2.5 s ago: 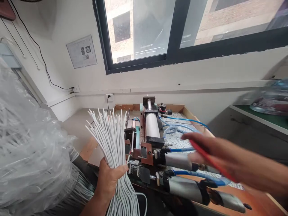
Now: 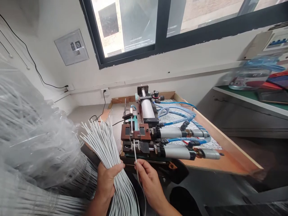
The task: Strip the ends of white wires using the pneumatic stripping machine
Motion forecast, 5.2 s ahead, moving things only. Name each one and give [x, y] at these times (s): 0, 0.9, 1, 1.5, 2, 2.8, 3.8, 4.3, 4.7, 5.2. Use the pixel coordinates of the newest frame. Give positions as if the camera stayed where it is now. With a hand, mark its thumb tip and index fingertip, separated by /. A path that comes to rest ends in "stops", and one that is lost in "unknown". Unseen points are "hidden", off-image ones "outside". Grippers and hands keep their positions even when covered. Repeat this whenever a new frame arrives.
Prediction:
large bundle of white wires: [112, 161] [114, 162] [115, 164] [116, 166] [113, 167] [112, 166] [111, 165] [114, 168] [114, 170] [114, 165]
pair of white wires: [136, 161] [135, 161] [138, 158] [139, 161] [143, 168] [143, 170] [144, 168] [144, 185] hidden hidden
small bunch of stripped white wires: hidden hidden hidden hidden hidden hidden hidden hidden [127, 163] [136, 159]
left hand: [123, 164]/[121, 161] [126, 166]/[122, 160] [127, 168]/[123, 161] [128, 170]/[125, 165] [124, 171]/[120, 164] [123, 170]/[119, 166] [122, 168]/[118, 165] [125, 172]/[121, 167] [126, 173]/[123, 166] [125, 168]/[122, 167]
right hand: [136, 163]/[134, 167] [134, 150]/[131, 155] [132, 152]/[128, 157] [134, 160]/[132, 164] [136, 171]/[132, 173] [136, 172]/[134, 180] [138, 171]/[137, 181] [150, 198]/[148, 195] [128, 164]/[123, 169] [134, 157]/[132, 163]

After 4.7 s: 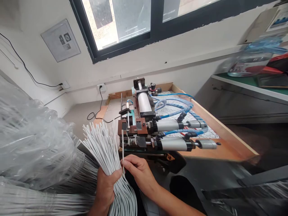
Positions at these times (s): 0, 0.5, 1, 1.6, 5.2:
small bunch of stripped white wires: [123, 159] [132, 154] [136, 156] [141, 159] [134, 157]
right hand: [124, 159]/[120, 165] [131, 152]/[129, 158] [124, 157]/[123, 159] [132, 155]/[132, 161] [129, 154]/[128, 160]

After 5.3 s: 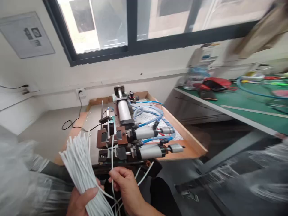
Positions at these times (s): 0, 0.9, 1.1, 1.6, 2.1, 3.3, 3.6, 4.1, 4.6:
large bundle of white wires: [86, 183] [89, 189] [87, 188] [84, 187] [87, 190] [91, 187] [85, 188] stops
small bunch of stripped white wires: [114, 177] [112, 180] [117, 178] [125, 182] [115, 183] [116, 180] [125, 181] [123, 181] [123, 181]
left hand: [99, 189]/[97, 181] [104, 191]/[101, 181] [100, 190]/[99, 188] [96, 187]/[94, 184] [103, 190]/[101, 182] [107, 187]/[104, 176] [98, 187]/[95, 184] [98, 187]/[96, 185] [99, 190]/[96, 185]
right hand: [110, 170]/[109, 178] [99, 182]/[100, 187] [106, 176]/[105, 182] [111, 185]/[115, 197] [100, 189]/[99, 188] [101, 182]/[103, 189] [112, 177]/[109, 179] [109, 178]/[107, 183] [110, 176]/[109, 182]

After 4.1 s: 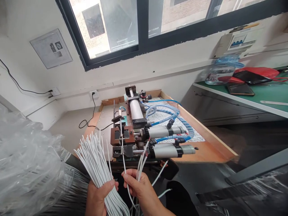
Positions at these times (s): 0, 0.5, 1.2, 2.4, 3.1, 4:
large bundle of white wires: [103, 178] [102, 179] [106, 177] [103, 179] [103, 180] [102, 172]
small bunch of stripped white wires: [137, 177] [137, 176] [131, 172] [136, 175] [130, 183] [132, 171]
left hand: [114, 179]/[112, 177] [114, 181]/[112, 178] [119, 180]/[117, 171] [116, 180]/[113, 177] [113, 180]/[111, 174] [114, 172]/[111, 170]
right hand: [123, 172]/[122, 176] [124, 170]/[124, 176] [116, 174]/[117, 177] [124, 171]/[122, 176] [117, 187]/[113, 186] [122, 161]/[122, 165]

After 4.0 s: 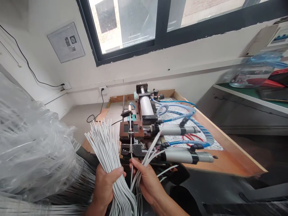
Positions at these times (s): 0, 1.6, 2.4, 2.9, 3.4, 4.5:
small bunch of stripped white wires: [141, 169] [148, 175] [151, 172] [142, 177] [147, 172] [148, 173]
right hand: [132, 158]/[131, 162] [132, 170]/[131, 173] [137, 167]/[134, 171] [127, 180]/[128, 182] [135, 165]/[133, 170] [135, 165]/[132, 166]

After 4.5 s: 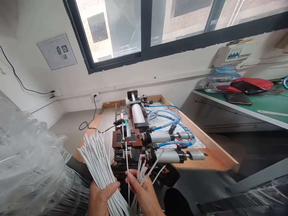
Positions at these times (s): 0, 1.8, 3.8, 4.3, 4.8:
large bundle of white wires: [105, 179] [110, 210] [108, 191] [107, 191] [104, 186]
few white wires: hidden hidden [134, 179] [134, 181] [131, 196]
left hand: [118, 181]/[115, 179] [113, 194]/[113, 189] [121, 195]/[117, 188] [116, 192]/[115, 188] [116, 185]/[112, 184]
right hand: [127, 171]/[125, 173] outside [127, 171]/[126, 177] [126, 175]/[128, 187] [132, 201]/[130, 190]

